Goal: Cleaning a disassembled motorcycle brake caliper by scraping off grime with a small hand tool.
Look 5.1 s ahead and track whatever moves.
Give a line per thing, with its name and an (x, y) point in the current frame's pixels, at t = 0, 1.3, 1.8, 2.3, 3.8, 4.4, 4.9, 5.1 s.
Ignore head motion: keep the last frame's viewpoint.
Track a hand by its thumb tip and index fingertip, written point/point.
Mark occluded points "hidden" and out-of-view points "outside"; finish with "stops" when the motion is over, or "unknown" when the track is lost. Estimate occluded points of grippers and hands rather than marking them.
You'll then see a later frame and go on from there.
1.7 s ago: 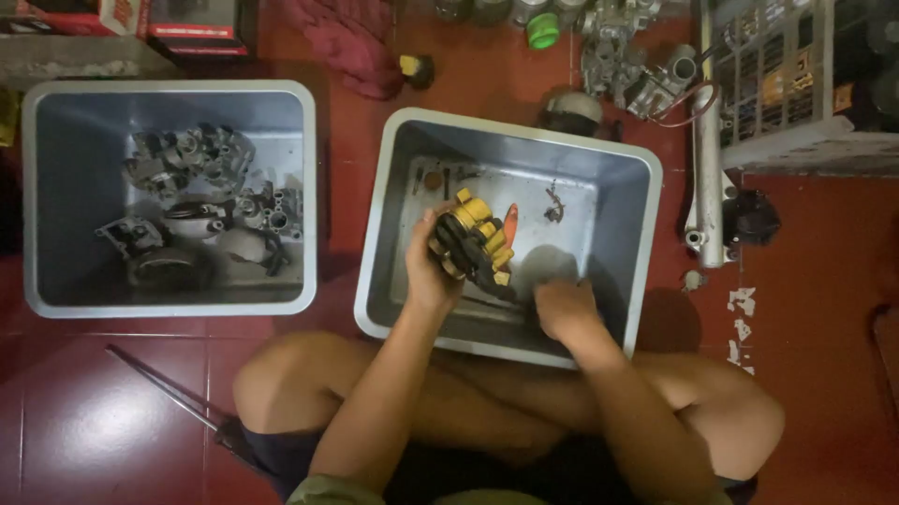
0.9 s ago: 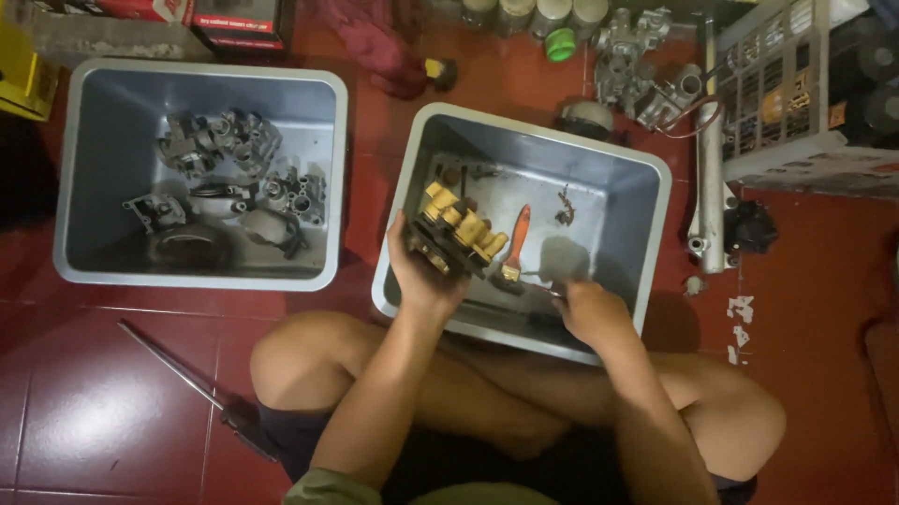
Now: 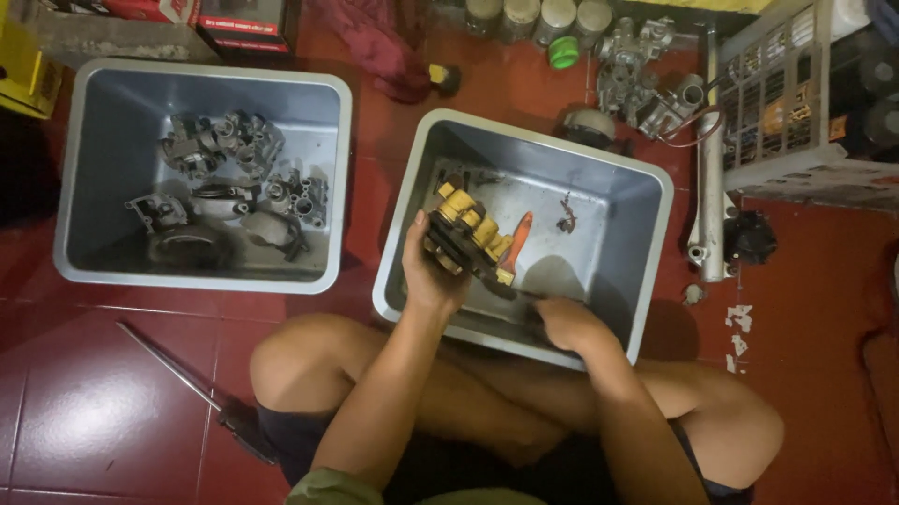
yellow and black brake caliper: (465, 237) (470, 246) (468, 242) (466, 237) (457, 246) (446, 242) stops
black-handled small screwdriver: (537, 296) (518, 303) (520, 299) (526, 301) (514, 315) (542, 324) (546, 331) (556, 329)
left hand: (427, 190)/(456, 196) (427, 225)/(450, 211) (426, 212)/(450, 204) (414, 198)/(444, 201) (410, 229)/(455, 212) (396, 224)/(437, 200) (393, 228)/(429, 201) (392, 223)/(430, 200)
right hand: (549, 317)/(537, 314) (525, 317)/(517, 309) (523, 308)/(515, 301) (532, 314)/(529, 303) (523, 331)/(516, 321) (552, 341)/(543, 326) (567, 355)/(554, 336) (577, 349)/(564, 337)

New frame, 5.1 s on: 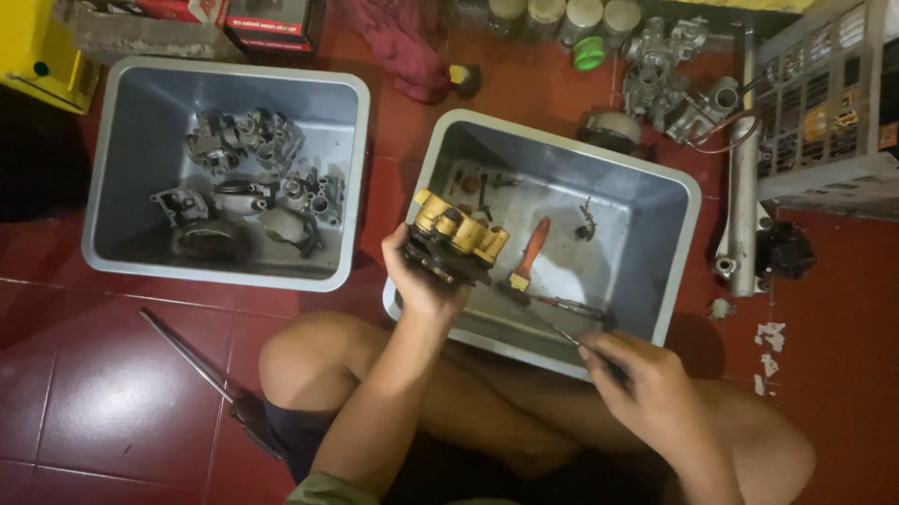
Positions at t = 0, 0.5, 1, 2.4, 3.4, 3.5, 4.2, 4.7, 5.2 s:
yellow and black brake caliper: (454, 243) (451, 243) (447, 240) (453, 244) (472, 247) (473, 249) (487, 253) stops
black-handled small screwdriver: (570, 339) (547, 339) (554, 333) (533, 333) (523, 313) (517, 313) (520, 314) (534, 335) (544, 329)
left hand: (405, 225)/(444, 202) (403, 226)/(443, 202) (397, 225)/(438, 201) (407, 228)/(443, 208) (429, 228)/(469, 216) (430, 232)/(477, 219) (437, 226)/(478, 226) (423, 217)/(464, 207) (437, 225)/(464, 216)
right hand: (592, 362)/(579, 349) (565, 361)/(555, 349) (568, 354)/(560, 343) (544, 351)/(536, 341) (532, 335)/(514, 316) (528, 335)/(521, 316) (523, 328)/(518, 325) (549, 356)/(540, 344) (559, 355)/(545, 327)

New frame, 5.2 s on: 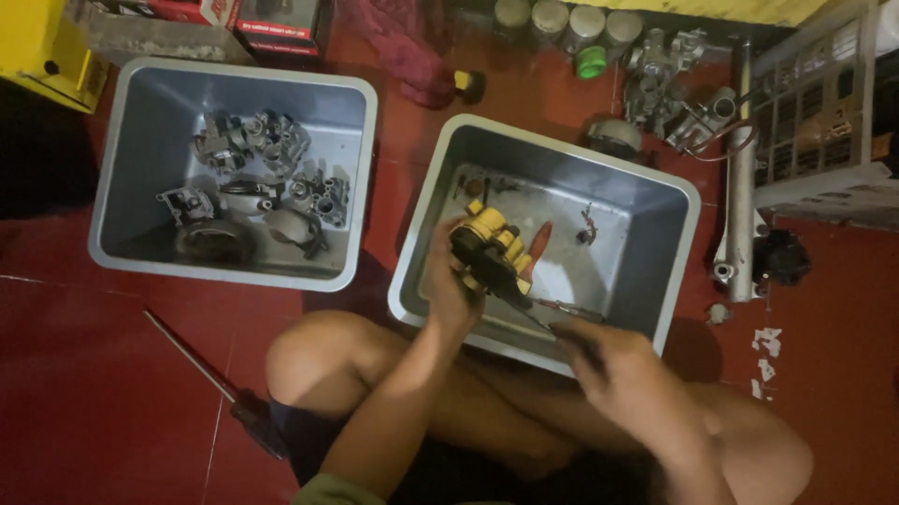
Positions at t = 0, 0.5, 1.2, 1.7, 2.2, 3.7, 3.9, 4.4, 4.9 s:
yellow and black brake caliper: (487, 251) (471, 257) (481, 261) (483, 257) (499, 269) (476, 247) (474, 248) (486, 251) (493, 254)
black-handled small screwdriver: (548, 330) (521, 336) (510, 336) (550, 357) (543, 338) (563, 357) (584, 333) (542, 336) (523, 340)
left hand: (445, 226)/(471, 218) (420, 240)/(446, 227) (432, 250)/(458, 230) (442, 249)/(463, 230) (465, 256)/(491, 241) (429, 235)/(464, 205) (426, 235)/(458, 215) (443, 223)/(472, 222) (460, 230)/(465, 225)
right hand: (563, 355)/(549, 328) (543, 373)/(531, 346) (529, 382)/(517, 340) (567, 394)/(559, 358) (560, 379)/(551, 345) (576, 387)/(570, 354) (592, 366)/(591, 365) (550, 355)/(547, 343) (519, 352)/(517, 344)

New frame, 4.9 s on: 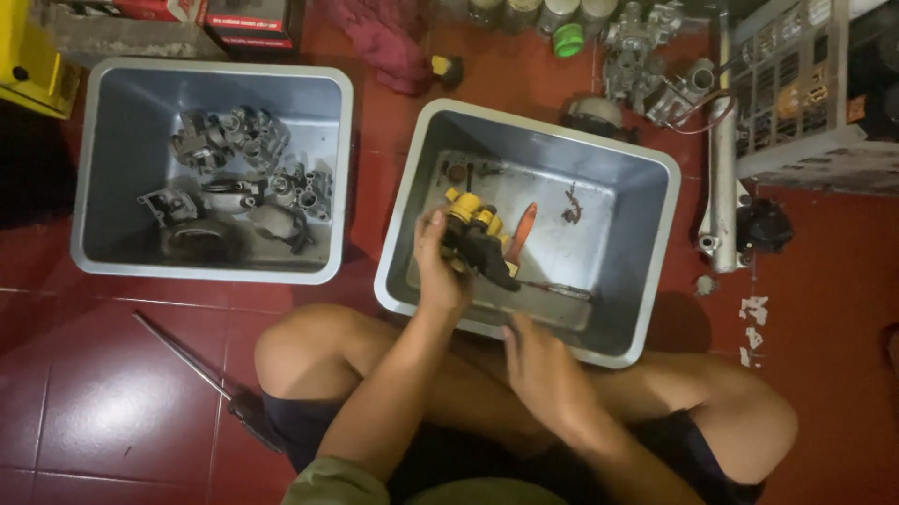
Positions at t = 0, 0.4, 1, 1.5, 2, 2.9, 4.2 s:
black-handled small screwdriver: (510, 321) (558, 321) (561, 327) (545, 323) (551, 323) (551, 320) (531, 321)
left hand: (440, 215)/(446, 210) (426, 213)/(454, 203) (422, 211)/(458, 202) (401, 192)/(449, 192) (430, 190)/(463, 200) (428, 193)/(458, 196) (433, 229)/(447, 205)
right hand: (506, 333)/(505, 326) (562, 337)/(559, 321) (568, 346)/(569, 325) (553, 338)/(551, 331) (557, 335)/(553, 327) (561, 332)/(553, 328) (541, 341)/(534, 322)

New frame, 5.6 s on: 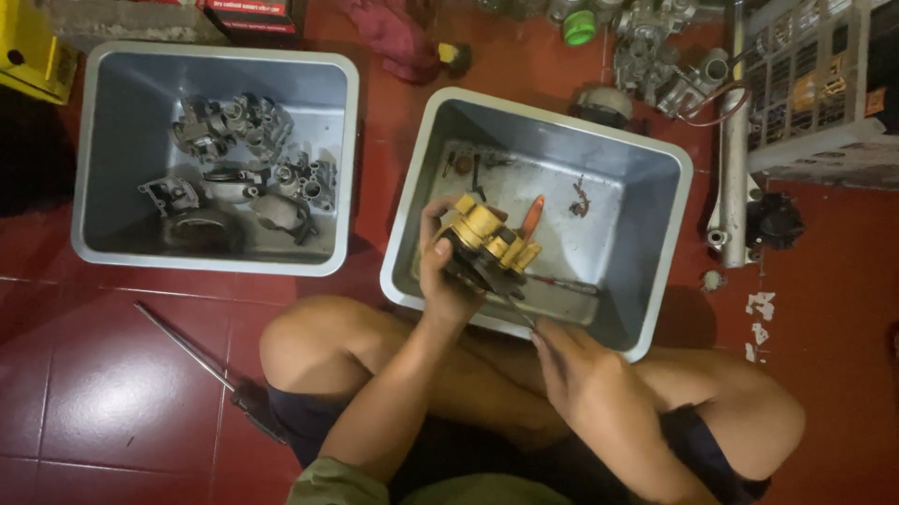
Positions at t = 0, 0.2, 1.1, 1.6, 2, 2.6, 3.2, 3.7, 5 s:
yellow and black brake caliper: (483, 247) (480, 246) (497, 235) (478, 226) (481, 226) (479, 229) (465, 227) (455, 264) (494, 243)
black-handled small screwdriver: (530, 325) (527, 323) (543, 310) (541, 316) (532, 309) (534, 312) (556, 254) (568, 245) (568, 245)
orange-handled paintbrush: (530, 222) (530, 222) (530, 222) (530, 222) (530, 222) (530, 222) (530, 222) (523, 233) (545, 290)
left hand: (448, 243)/(458, 209) (452, 242)/(456, 203) (506, 236)/(480, 185) (473, 223)/(453, 182) (443, 199)/(435, 182) (449, 196)/(447, 176) (431, 179)/(456, 190) (423, 204)/(451, 213) (496, 228)/(466, 212)
right hand: (538, 345)/(535, 329) (536, 348)/(533, 328) (548, 327)/(544, 310) (551, 338)/(542, 328) (540, 326)/(535, 322) (542, 339)/(541, 333) (552, 275)/(562, 269) (499, 272)/(505, 236) (514, 274)/(528, 276)

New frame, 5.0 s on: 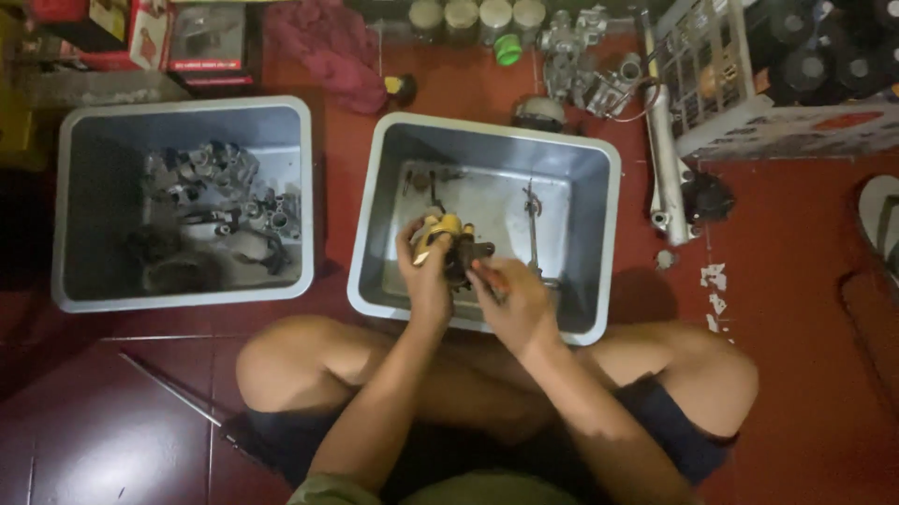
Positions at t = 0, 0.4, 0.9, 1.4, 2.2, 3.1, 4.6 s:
orange-handled paintbrush: (489, 278) (490, 260) (494, 270) (504, 272) (499, 258) (504, 239) (502, 249)
right hand: (469, 272)/(482, 273) (463, 264)/(478, 266) (472, 277)/(481, 274) (469, 286)/(479, 283) (471, 274)/(484, 265) (469, 258)/(481, 250) (467, 263)/(480, 258)

